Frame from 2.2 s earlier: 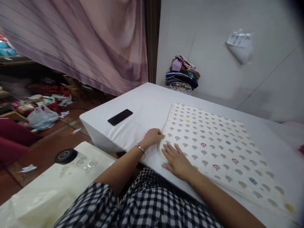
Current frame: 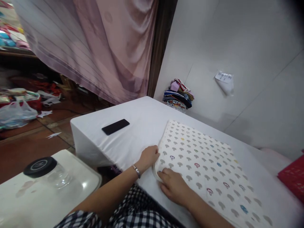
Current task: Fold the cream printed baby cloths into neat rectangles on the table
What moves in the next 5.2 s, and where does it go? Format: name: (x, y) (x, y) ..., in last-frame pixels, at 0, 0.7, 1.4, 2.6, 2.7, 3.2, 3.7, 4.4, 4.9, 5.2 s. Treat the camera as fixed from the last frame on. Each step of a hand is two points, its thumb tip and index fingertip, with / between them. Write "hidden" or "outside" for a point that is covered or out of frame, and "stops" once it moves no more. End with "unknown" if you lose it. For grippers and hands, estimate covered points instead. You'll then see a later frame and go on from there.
cream mushroom-print baby cloth: (206, 162) (188, 157) (185, 155) stops
right hand: (162, 183)/(158, 179) (171, 124)/(168, 124) (169, 124)/(167, 125) (171, 124)/(169, 126) (170, 125)/(168, 126) (172, 123)/(169, 124) (171, 124)/(169, 125) stops

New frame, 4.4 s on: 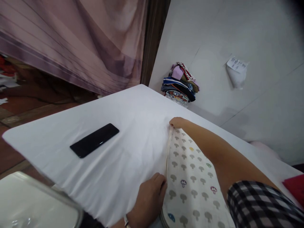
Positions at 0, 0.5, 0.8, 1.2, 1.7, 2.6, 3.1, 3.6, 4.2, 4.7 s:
cream mushroom-print baby cloth: (201, 176) (201, 176) (201, 176) (202, 175) (204, 173) (218, 180) (217, 178) (220, 181) (218, 182) (231, 194)
left hand: (164, 184)/(166, 188) (164, 184)/(166, 187) (165, 184)/(167, 187) (165, 185)/(168, 188) (165, 184)/(168, 186) (168, 180)/(165, 174) (171, 180)/(159, 170) (175, 192)/(161, 171) (173, 201)/(157, 173) (170, 208)/(160, 180)
right hand: (176, 127)/(173, 127) (176, 125)/(172, 127) (173, 126)/(171, 127) (178, 122)/(175, 119) (173, 124)/(172, 122) outside/(228, 211) outside outside outside outside

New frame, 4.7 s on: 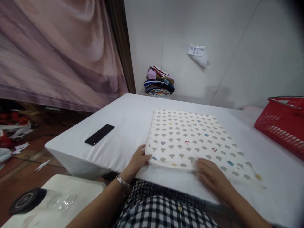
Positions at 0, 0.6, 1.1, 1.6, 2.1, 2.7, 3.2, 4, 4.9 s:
left hand: (151, 154)/(146, 145) (150, 151)/(147, 146) (149, 148)/(147, 146) (154, 153)/(153, 153) (152, 154)/(150, 155) (152, 151)/(150, 155) (150, 153)/(149, 154) (147, 163)/(153, 161) (143, 160)/(150, 160)
right hand: (200, 175)/(195, 165) (164, 164)/(159, 157) (155, 164)/(153, 157) (156, 157)/(156, 160) (154, 162)/(155, 164) (152, 164)/(155, 165) (157, 171)/(155, 164) (255, 182)/(241, 170) (260, 186)/(254, 176)

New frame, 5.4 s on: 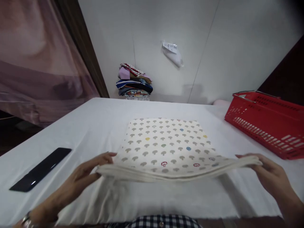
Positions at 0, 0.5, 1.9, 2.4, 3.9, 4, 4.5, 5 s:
cream mushroom-print baby cloth: (167, 149) (164, 133) (163, 133) (164, 133) (170, 132) (177, 136) (184, 145) (184, 146)
left hand: (103, 172)/(110, 167) (134, 118)/(134, 119) (142, 121)/(143, 116) (146, 125)/(143, 119) (132, 139)/(126, 137) (141, 147)/(134, 142) (146, 162)/(143, 155) (144, 157)/(144, 158)
right hand: (247, 163)/(243, 158) (197, 119)/(197, 121) (182, 119)/(182, 114) (165, 125)/(165, 120) (208, 134)/(211, 134) (216, 134)/(219, 135) (188, 142)/(185, 139) (149, 159)/(151, 163)

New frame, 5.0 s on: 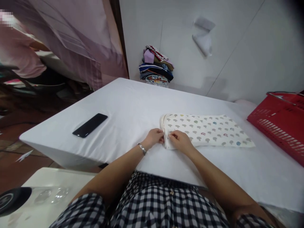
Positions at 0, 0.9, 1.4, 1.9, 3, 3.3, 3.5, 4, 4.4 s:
cream mushroom-print baby cloth: (204, 130) (205, 131) (207, 131) (203, 130) (194, 129) (199, 128) (195, 128) (196, 127) (193, 130)
left hand: (165, 134)/(164, 134) (166, 131)/(164, 135) (167, 119)/(162, 119) (163, 116)/(162, 120) (175, 117)/(173, 112) (176, 135)/(179, 126) (170, 146)/(179, 138) (159, 136)/(168, 133) (153, 136)/(162, 134)
right hand: (170, 135)/(171, 139) (165, 138)/(166, 140) (166, 140)/(164, 141) (167, 139)/(164, 139) (226, 130)/(222, 128) unknown

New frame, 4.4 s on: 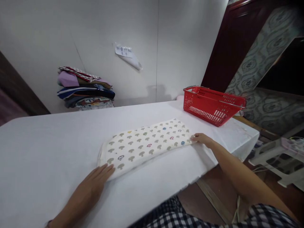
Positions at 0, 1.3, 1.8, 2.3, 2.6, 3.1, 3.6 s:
left hand: (100, 183)/(114, 170) (120, 141)/(115, 136) (121, 141)/(116, 135) (121, 141)/(116, 135) (120, 139)/(115, 136) stops
right hand: (191, 139)/(193, 140) (185, 129)/(188, 133) (179, 120)/(182, 125) unknown

